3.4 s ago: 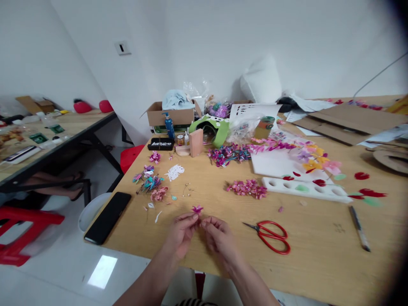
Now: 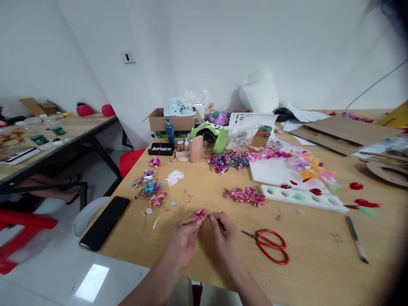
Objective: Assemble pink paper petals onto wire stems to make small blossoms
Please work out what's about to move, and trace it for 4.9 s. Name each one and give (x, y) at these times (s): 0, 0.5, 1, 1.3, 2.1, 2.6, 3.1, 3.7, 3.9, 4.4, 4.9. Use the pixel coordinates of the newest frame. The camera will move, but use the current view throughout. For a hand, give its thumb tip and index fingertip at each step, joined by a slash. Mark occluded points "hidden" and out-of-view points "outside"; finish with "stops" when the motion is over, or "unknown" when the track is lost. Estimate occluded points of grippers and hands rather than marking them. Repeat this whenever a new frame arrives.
magenta blossom on wire stem: (200, 214) (199, 208) (202, 215) (201, 217) (193, 212) stops
left hand: (202, 221)/(200, 217) (203, 214)/(202, 211) (206, 220)/(206, 221) (206, 224)/(206, 224) (199, 219)/(198, 218) (196, 216)/(194, 215) (196, 217)/(196, 219) (194, 216)/(195, 218) (194, 216)/(194, 216) (195, 216)/(194, 216) (196, 219)/(194, 220)
right hand: (210, 217)/(207, 222) (197, 232)/(192, 239) (212, 220)/(208, 225) (213, 219)/(210, 225) (207, 224)/(204, 230) (200, 232)/(196, 238) (198, 234)/(195, 244) (200, 236)/(195, 241) (199, 237)/(194, 241) (201, 237)/(195, 242) (203, 235)/(196, 238)

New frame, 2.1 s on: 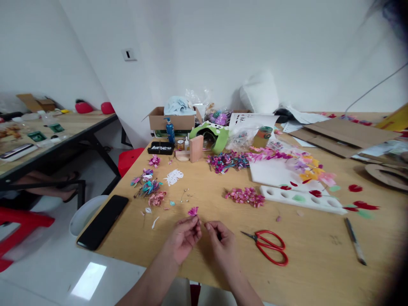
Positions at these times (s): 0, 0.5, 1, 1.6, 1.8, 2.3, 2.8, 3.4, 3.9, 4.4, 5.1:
magenta blossom on wire stem: (193, 212) (189, 211) (191, 211) (190, 210) (189, 211) (188, 211) (190, 213) (197, 219) (200, 220) (204, 225) (204, 229)
left hand: (199, 219)/(198, 218) (196, 217)/(194, 215) (196, 217)/(196, 219) (194, 216)/(194, 218) (194, 216)/(194, 216) (195, 216)/(194, 216) (196, 219)/(194, 220) (201, 224)/(200, 225) (203, 225)/(202, 225) (205, 231)/(204, 234) (208, 235)/(207, 241)
right hand: (207, 224)/(204, 230) (200, 233)/(195, 238) (197, 234)/(195, 244) (199, 236)/(194, 242) (198, 237)/(193, 242) (201, 238)/(195, 242) (203, 236)/(196, 238) (205, 233)/(200, 234) (205, 229)/(201, 235) (208, 231)/(206, 238) (208, 235)/(206, 243)

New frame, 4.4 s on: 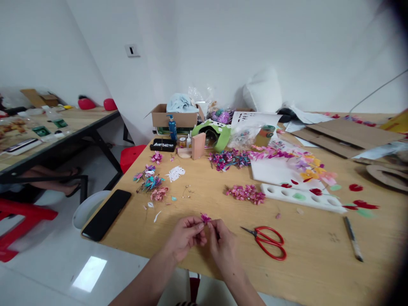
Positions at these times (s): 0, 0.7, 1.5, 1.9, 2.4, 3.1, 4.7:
red-handled scissors: (265, 240) (265, 240) (265, 240) (265, 240) (262, 233) (252, 246) (218, 239)
left hand: (206, 225)/(205, 228) (209, 229)/(208, 234) (208, 232)/(207, 233) (208, 229)/(204, 229) (201, 226)/(198, 225) (200, 230)/(197, 226) (205, 239)/(202, 239)
right hand: (209, 225)/(207, 232) (209, 229)/(207, 237) (211, 229)/(210, 236) (214, 226)/(211, 232) (262, 241)/(254, 233) (259, 252)/(254, 250) (210, 230)/(214, 234)

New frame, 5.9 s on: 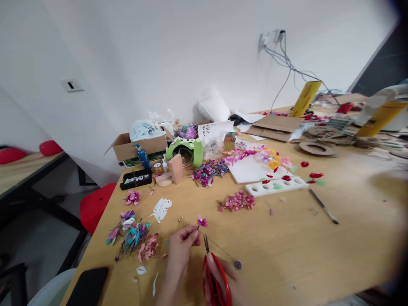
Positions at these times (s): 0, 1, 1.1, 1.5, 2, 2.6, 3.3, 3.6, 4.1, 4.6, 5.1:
magenta blossom on wire stem: (201, 223) (207, 224) (207, 224) (207, 225) (208, 225) (209, 227) (209, 227) (209, 228) (208, 225) (197, 236) (206, 251)
red-handled scissors: (214, 274) (211, 265) (211, 265) (211, 264) (212, 262) (214, 260) (215, 260) (216, 259) (215, 259) (244, 252) (259, 249)
left hand: (201, 232)/(199, 229) (201, 231)/(202, 231) (201, 231)/(202, 231) (201, 232)/(202, 230) (202, 232)/(202, 230) (200, 233)/(203, 230) (200, 232)/(203, 231) (200, 232)/(203, 231) (201, 232)/(201, 230) (199, 240)/(196, 237) (206, 253)/(206, 251)
right hand: (209, 251)/(203, 274) (205, 242)/(194, 257) (205, 242)/(194, 257) (207, 240)/(194, 255) (208, 238)/(194, 255) (210, 237)/(197, 256) (209, 237)/(202, 259) (210, 236)/(201, 259) (210, 238)/(204, 261) (243, 253)/(243, 255) (260, 250)/(263, 256)

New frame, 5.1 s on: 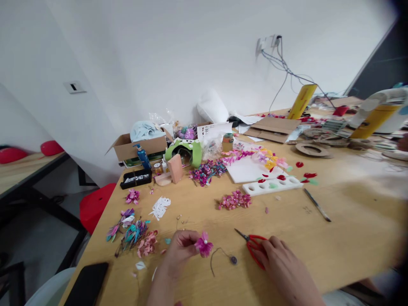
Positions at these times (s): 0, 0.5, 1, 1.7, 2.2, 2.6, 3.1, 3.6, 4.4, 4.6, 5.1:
magenta blossom on wire stem: (203, 246) (211, 251) (213, 250) (210, 248) (210, 255) (210, 255) (210, 258) (211, 257) (207, 260) (205, 260) (202, 262)
small loose pink petal: (266, 210) (266, 210) (266, 210) (266, 210) (266, 210) (266, 210) hidden hidden (160, 251) (158, 254) (154, 261)
left hand: (203, 247)/(203, 246) (208, 253)/(208, 253) (209, 252)/(209, 251) (208, 249)/(207, 250) (210, 257)/(206, 261) (210, 259)/(208, 262) (206, 255)/(209, 264) (209, 254)/(209, 263) outside outside (197, 259)/(203, 264)
right hand: (255, 247)/(258, 252) (209, 262)/(208, 250) (212, 253)/(212, 254) (211, 253)/(211, 253) (214, 263)/(209, 261) (214, 263)/(208, 260) (266, 219)/(263, 223) (272, 212)/(271, 217) (172, 247)/(172, 254) (161, 257)/(159, 262) (215, 235)/(211, 240)

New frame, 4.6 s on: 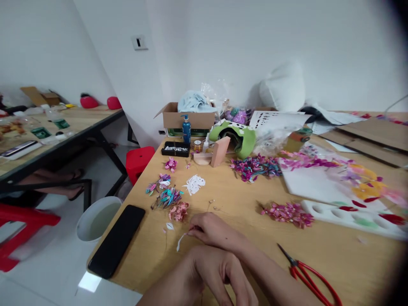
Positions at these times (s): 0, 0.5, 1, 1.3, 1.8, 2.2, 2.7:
magenta blossom on wire stem: (249, 265) (249, 268) (265, 279) (267, 283) (272, 281) (268, 277) (265, 273)
left hand: outside (245, 263)/(246, 267) (263, 279)/(253, 275) (264, 282)/(257, 279) (261, 279)/(258, 274) (263, 279)/(258, 275) (261, 275)/(256, 269)
right hand: (192, 231)/(189, 233) (275, 250)/(260, 248) (267, 277)/(259, 270) (265, 282)/(265, 279) (271, 278)/(265, 272) (266, 272)/(260, 269) (288, 267)/(274, 264)

